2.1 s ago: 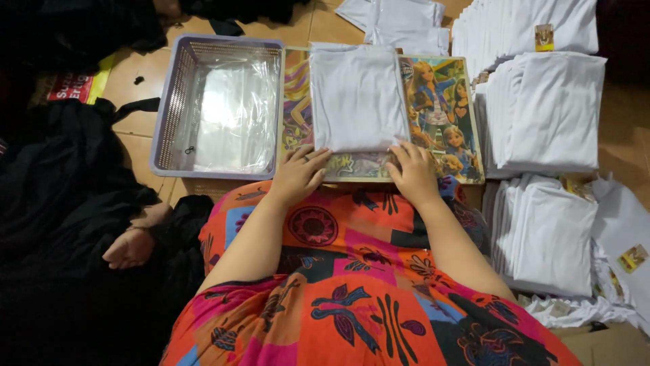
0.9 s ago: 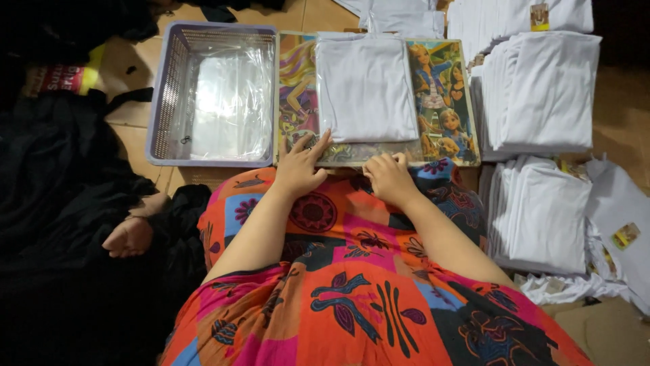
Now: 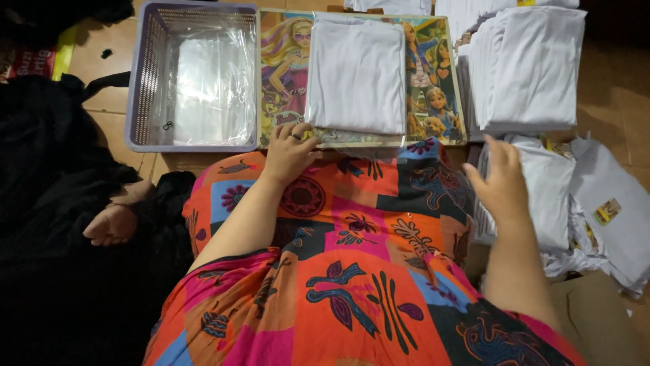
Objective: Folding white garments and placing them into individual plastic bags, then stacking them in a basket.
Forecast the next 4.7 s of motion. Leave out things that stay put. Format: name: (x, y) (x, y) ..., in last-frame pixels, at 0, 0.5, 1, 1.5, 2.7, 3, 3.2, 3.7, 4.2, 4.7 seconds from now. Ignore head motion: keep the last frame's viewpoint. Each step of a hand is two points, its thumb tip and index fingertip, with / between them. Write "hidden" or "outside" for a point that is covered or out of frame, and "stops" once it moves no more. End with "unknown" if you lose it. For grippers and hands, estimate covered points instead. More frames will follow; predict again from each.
left hand: (317, 151)/(317, 138) (323, 145)/(316, 152) (304, 148)/(304, 148) (301, 152)/(307, 123) (304, 143)/(304, 141) (305, 141)/(303, 140) (307, 141)/(304, 141) (305, 139)/(301, 141) (303, 130)/(300, 133) (303, 127)/(297, 130)
right hand: (469, 168)/(488, 138) (392, 157)/(393, 130) (395, 155)/(399, 134) (398, 152)/(401, 144) (400, 151)/(401, 150) (407, 143)/(404, 145) (407, 145)/(404, 146) (408, 143)/(406, 147) (410, 132)/(408, 144) (402, 129)/(406, 138)

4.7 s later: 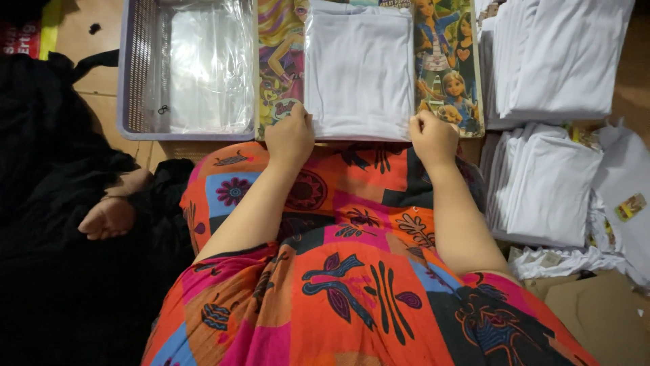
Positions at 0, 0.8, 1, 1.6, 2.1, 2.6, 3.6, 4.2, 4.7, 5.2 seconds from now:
folded white garment in clear bag: (360, 71) (361, 70) (363, 74) (400, 75) (374, 92) outside hidden hidden hidden hidden
folded white garment: (557, 188) (557, 188) (557, 188) (557, 188) (557, 188) (557, 188) (557, 188) (557, 188) (556, 189) (590, 195)
left hand: (309, 116)/(302, 119) (330, 146)/(334, 108) (326, 140)/(339, 113) (302, 136)/(284, 94) (303, 121)/(297, 93) (307, 122)/(298, 90) (283, 115)/(282, 84) (279, 108)/(273, 104) (283, 105)/(267, 100) (280, 109)/(263, 104)
right hand: (414, 118)/(418, 127) (367, 148)/(385, 108) (380, 156)/(387, 113) (426, 123)/(439, 125) (407, 130)/(410, 124) outside (408, 212)/(400, 198) (587, 245)/(590, 243) (580, 218)/(561, 230) (584, 213)/(578, 211)

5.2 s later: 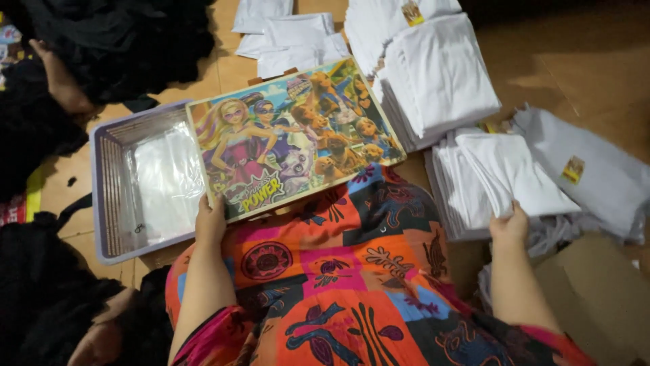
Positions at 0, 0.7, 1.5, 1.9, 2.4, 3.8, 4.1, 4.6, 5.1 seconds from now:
folded white garment: (513, 175) (355, 117) (345, 126) stops
clear plastic bag: hidden hidden (159, 175) (148, 177) (155, 185) (244, 207) (279, 152) (267, 150) (236, 157)
left hand: (221, 193)/(209, 193) (219, 189)/(208, 189) (184, 211)/(156, 211) (174, 210)/(172, 204) (167, 207)/(145, 202) (292, 211)/(286, 207) (279, 223)/(279, 196) (269, 191)/(231, 161) (232, 190)/(227, 172)
right hand: (514, 191)/(511, 191) (379, 148)/(375, 150) (407, 165)/(404, 169) (401, 166)/(398, 172) (397, 170)/(397, 178) (277, 207)/(274, 188) (316, 147)/(308, 154) (322, 145)/(314, 150) (275, 193)/(262, 176)

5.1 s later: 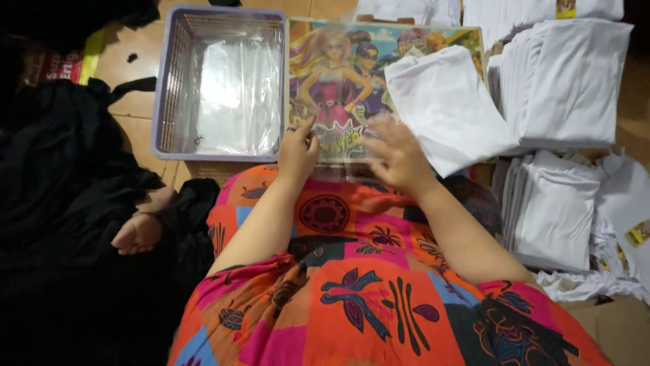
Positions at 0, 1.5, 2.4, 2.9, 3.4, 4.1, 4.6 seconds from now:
clear plastic bag: (335, 107) (338, 89) (365, 115) (377, 119) (382, 112) (385, 120) (379, 108)
left hand: (314, 139)/(316, 117) (331, 124)/(328, 121) (341, 113)/(327, 77) (352, 101)/(336, 68) (360, 155)/(357, 130) (356, 134)/(347, 131) (378, 160)/(376, 139)
right hand: (363, 160)/(358, 138) (367, 145)/(363, 123) (376, 177)/(376, 154) (374, 179)/(371, 157) (383, 174)/(380, 150) (379, 174)/(381, 157) (526, 157)/(520, 158)

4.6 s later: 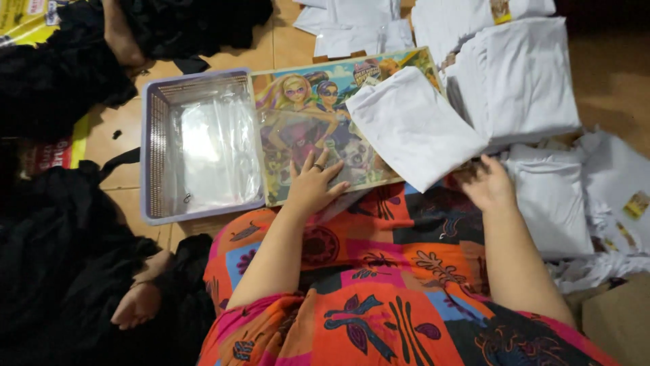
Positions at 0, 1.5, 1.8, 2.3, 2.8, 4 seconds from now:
folded white garment: (413, 126) (360, 155) (361, 158) (373, 158) (409, 137) (418, 174)
clear plastic bag: (310, 147) (245, 164) (245, 164) (245, 164) (245, 164) (291, 174)
left hand: (345, 185)/(341, 166) (326, 173)/(312, 157) (321, 175)/(311, 158) (357, 173)/(355, 150) (325, 160)/(313, 130) (328, 189)/(320, 171)
right hand: (482, 155)/(478, 157) (412, 148)/(412, 157) (382, 133)/(393, 125) (364, 125)/(369, 138) (410, 128)/(418, 136) (419, 154)/(425, 153)

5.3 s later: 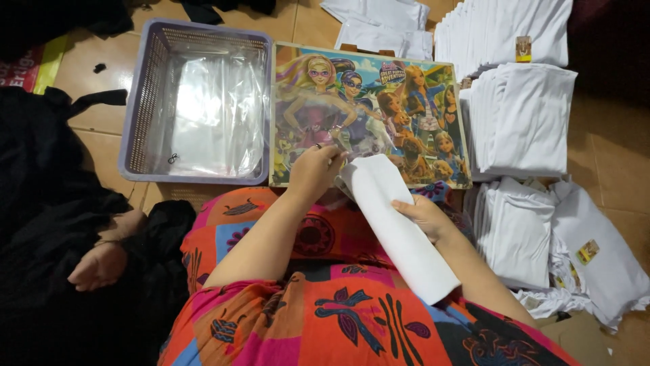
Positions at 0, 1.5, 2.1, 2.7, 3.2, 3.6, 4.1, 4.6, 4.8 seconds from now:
folded white garment: (398, 226) (383, 154) (368, 157) (364, 164) (353, 166) (352, 169) (351, 169) (348, 132) (346, 133)
clear plastic bag: (327, 132) (341, 131) (346, 141) (377, 155) (380, 158) (382, 162) (380, 177) (376, 158) (372, 158)
left hand: (344, 156)/(340, 155) (341, 140)/(339, 129) (322, 140)/(316, 135) (325, 143)/(302, 130) (299, 192)/(301, 190) (299, 201)/(300, 200) (304, 196)/(300, 196) (303, 202)/(300, 195) (311, 189)/(305, 188)
right hand: (396, 204)/(395, 207) (371, 136)/(374, 113) (329, 167)/(321, 139) (418, 172)/(420, 160) (395, 188)/(389, 187) (396, 209)/(389, 202) (396, 194)/(390, 190) (394, 200)/(386, 191) (407, 176)/(393, 174)

